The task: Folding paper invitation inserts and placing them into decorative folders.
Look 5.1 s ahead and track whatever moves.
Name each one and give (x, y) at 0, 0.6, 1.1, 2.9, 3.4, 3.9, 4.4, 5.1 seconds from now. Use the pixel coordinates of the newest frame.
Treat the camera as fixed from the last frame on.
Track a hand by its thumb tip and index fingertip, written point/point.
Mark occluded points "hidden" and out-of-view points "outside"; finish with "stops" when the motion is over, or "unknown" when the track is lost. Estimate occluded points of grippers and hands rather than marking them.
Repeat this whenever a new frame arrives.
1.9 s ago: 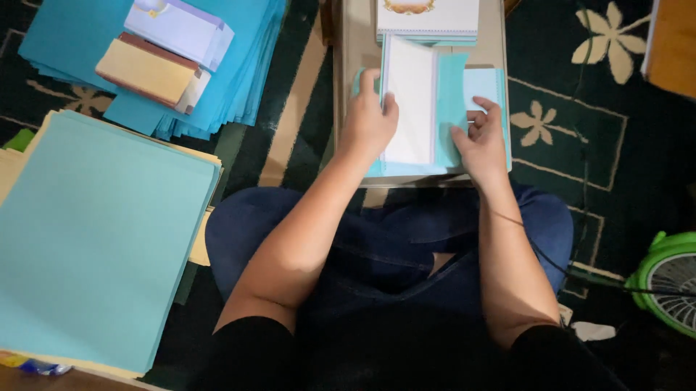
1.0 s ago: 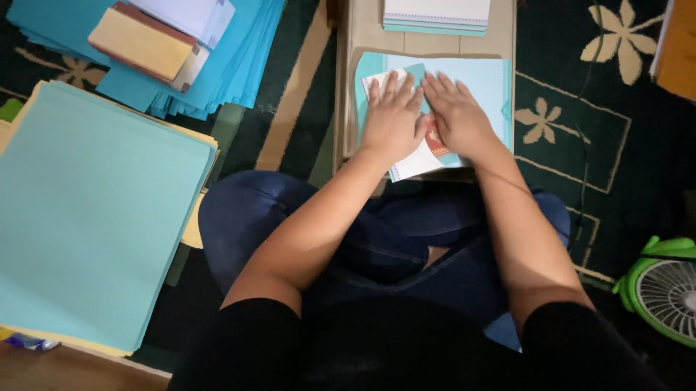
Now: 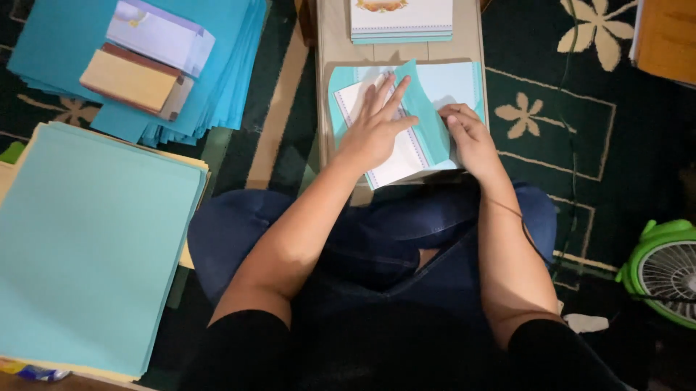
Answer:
white and teal invitation card: (391, 125) (381, 129) (385, 128) (405, 16) hidden hidden hidden hidden
stack of folded invitations: (401, 18) (401, 18) (401, 18) (406, 16) outside (427, 89) (431, 84) (422, 90)
left hand: (393, 125)/(415, 123) (393, 117)/(386, 90) (380, 114)/(373, 83) (372, 12)/outside (393, 0)/outside (376, 94)/(390, 64) (389, 99)/(373, 65) (388, 85)/(390, 76)
right hand: (450, 116)/(435, 114) (411, 153)/(412, 118) (381, 102)/(377, 66) (437, 13)/(452, 7) (471, 4)/outside (447, 99)/(525, 83) (467, 89)/(494, 63) (451, 84)/(457, 77)

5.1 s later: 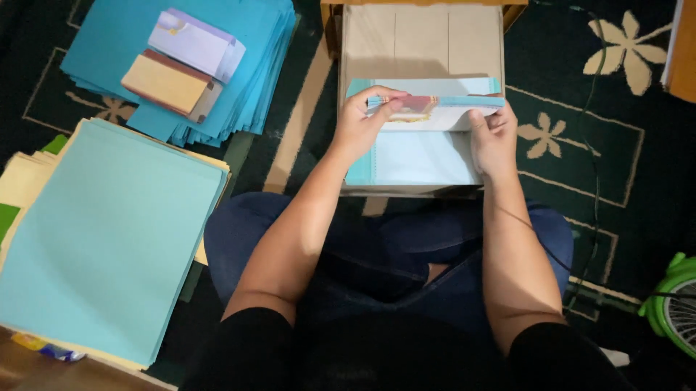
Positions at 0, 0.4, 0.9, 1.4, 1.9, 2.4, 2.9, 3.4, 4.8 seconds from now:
stack of folded invitations: (435, 110) (419, 105) (436, 91) (428, 93) (410, 74) (437, 47) (424, 27) (429, 42) (429, 42)
white and teal invitation card: (422, 149) (422, 149) (422, 149) (422, 149) (422, 149) (422, 149) (422, 149) (422, 149) (426, 128)
left hand: (403, 103)/(405, 95) (405, 99)/(408, 93) (415, 104)/(394, 78) (409, 103)/(395, 88) (372, 85)/(361, 63) (386, 66)/(380, 71) (387, 41)/(377, 41) (350, 111)/(337, 108) (430, 151)/(436, 131)
right hand: (465, 105)/(471, 99) (427, 101)/(420, 105) (453, 97)/(452, 89) (430, 112)/(437, 97) (434, 107)/(441, 84) (472, 58)/(484, 44) (455, 29)/(473, 17) (521, 121)/(524, 119) (496, 126)/(516, 116)

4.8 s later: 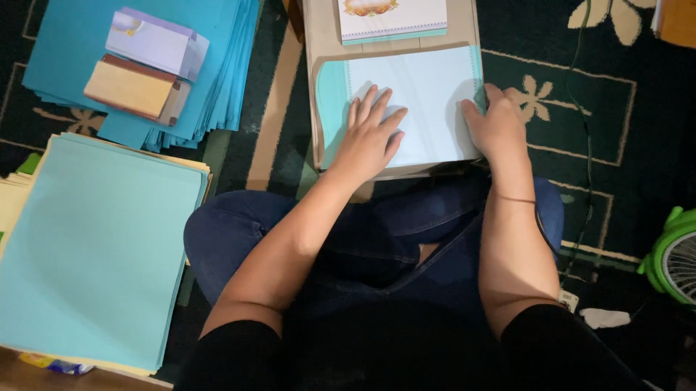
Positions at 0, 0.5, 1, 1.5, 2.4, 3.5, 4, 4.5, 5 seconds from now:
white and teal invitation card: (402, 109) (406, 107) (384, 109) (377, 112) (379, 112) (377, 105) (401, 88) (375, 104) (367, 119)
left hand: (401, 135)/(405, 113) (398, 134)/(408, 117) (363, 94)/(367, 75) (389, 120)/(383, 87) (386, 119)/(378, 87) (373, 113)/(369, 81) (364, 94)/(367, 93) (342, 95)/(318, 60) (378, 110)/(370, 80)
right hand: (469, 101)/(490, 88) (470, 97)/(475, 81) (417, 122)/(405, 109) (419, 116)/(402, 92) (415, 124)/(406, 95) (414, 110)/(411, 117) (434, 101)/(446, 84) (410, 118)/(407, 117) (400, 118)/(392, 125)

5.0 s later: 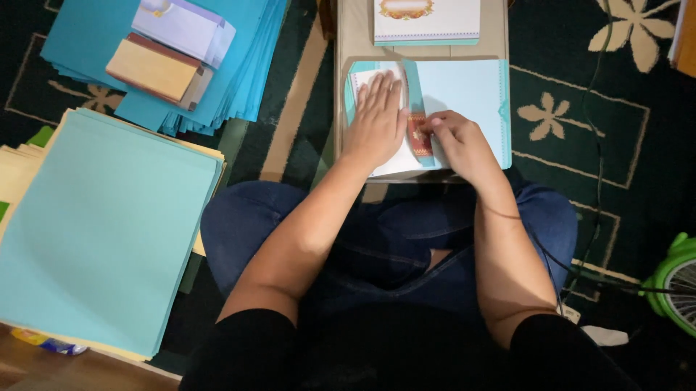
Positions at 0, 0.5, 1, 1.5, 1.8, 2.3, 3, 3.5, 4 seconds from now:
white and teal invitation card: (391, 119) (391, 121) (389, 121) (394, 122) (403, 116) (392, 118) (394, 121) (393, 122) (473, 101)
left hand: (410, 110)/(405, 80) (406, 118)/(404, 86) (404, 121)/(404, 88) (399, 114)/(405, 114) (396, 118)/(426, 114) (400, 119)/(418, 95) (398, 112)/(395, 78) (399, 185)/(408, 123) (410, 111)/(423, 99)
right hand: (434, 120)/(423, 126) (422, 121)/(407, 89) (431, 154)/(416, 125) (449, 117)/(441, 110) (458, 110)/(450, 105) (420, 136)/(419, 126) (417, 104)/(405, 74) (438, 153)/(421, 134) (501, 113)/(523, 82)

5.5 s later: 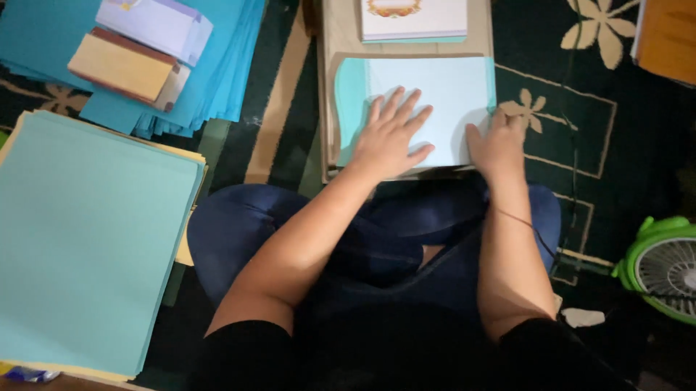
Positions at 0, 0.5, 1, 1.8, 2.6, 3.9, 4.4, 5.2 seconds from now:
white and teal invitation card: (418, 112) (436, 109) (403, 114) (381, 116) (384, 117) (379, 116) (386, 114) (435, 118)
left hand: (431, 149)/(431, 110) (431, 140)/(434, 114) (417, 115)/(416, 93) (399, 120)/(399, 89) (388, 112)/(389, 84) (364, 103)/(354, 81) (364, 96)/(355, 70) (380, 107)/(386, 116)
right hand: (471, 124)/(498, 109) (506, 99)/(469, 98) (430, 145)/(426, 126) (420, 89)/(416, 60) (433, 119)/(429, 111) (425, 129)/(408, 132) (431, 121)/(418, 118) (466, 108)/(470, 103)

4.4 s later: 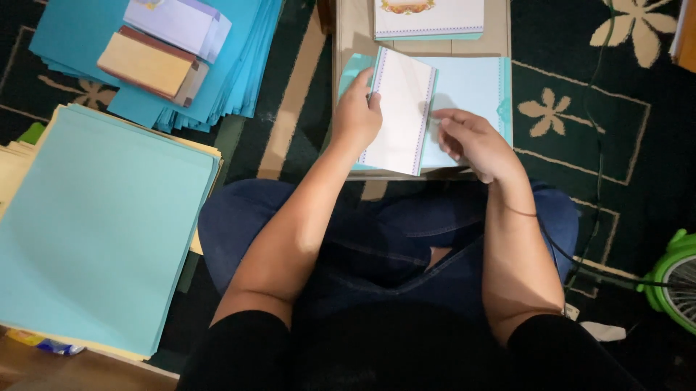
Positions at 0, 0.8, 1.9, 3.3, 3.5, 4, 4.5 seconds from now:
white and teal invitation card: (396, 112) (435, 119) (396, 116) (396, 119) (406, 114) (409, 122) (397, 121)
left hand: (377, 93)/(370, 67) (390, 105)/(395, 114) (417, 112)/(414, 79) (405, 115)/(412, 111) (410, 115)/(433, 106) (410, 114)/(420, 106) (411, 109)/(415, 89)
right hand: (444, 120)/(431, 117) (479, 107)/(483, 103) (432, 134)/(422, 123) (422, 148)/(441, 104) (459, 124)/(456, 112) (453, 139)/(437, 132) (434, 150)/(427, 123)

